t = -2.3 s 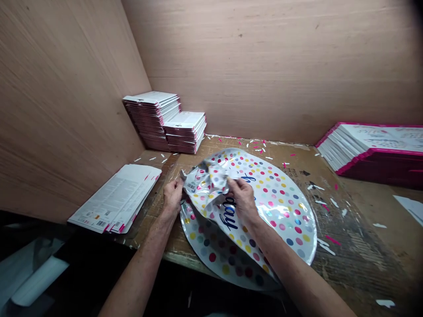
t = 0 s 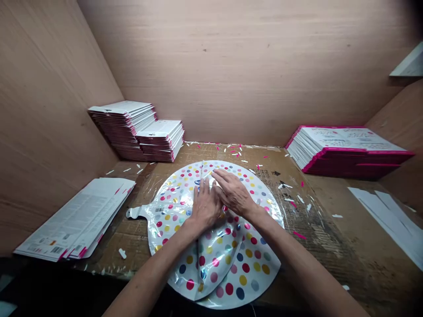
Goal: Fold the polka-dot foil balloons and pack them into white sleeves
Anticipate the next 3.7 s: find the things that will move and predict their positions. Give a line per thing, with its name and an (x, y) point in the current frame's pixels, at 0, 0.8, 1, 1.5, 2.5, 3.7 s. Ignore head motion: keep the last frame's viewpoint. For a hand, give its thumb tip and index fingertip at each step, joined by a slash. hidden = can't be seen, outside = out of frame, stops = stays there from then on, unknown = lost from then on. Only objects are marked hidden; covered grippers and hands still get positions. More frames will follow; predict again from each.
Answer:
polka-dot foil birthday balloon: (228, 238) (219, 221) (219, 226) (222, 215) (219, 214) (222, 206)
left hand: (220, 198)/(213, 182) (197, 253)/(187, 225) (193, 248)/(184, 250) (213, 221)/(203, 212) (191, 232)/(185, 223) (192, 216)/(199, 187)
right hand: (218, 188)/(213, 177) (217, 172)/(217, 162) (223, 205)/(222, 190) (196, 300)/(187, 282) (266, 227)/(264, 207) (248, 187)/(245, 192)

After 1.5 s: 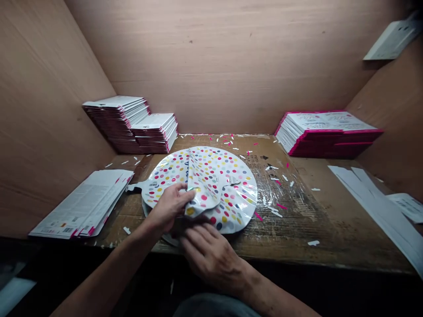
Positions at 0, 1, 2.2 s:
left hand: (202, 193)/(195, 189) (184, 206)/(180, 201) (187, 196)/(192, 172)
right hand: (189, 254)/(182, 242) (251, 200)/(248, 183) (235, 169)/(234, 175)

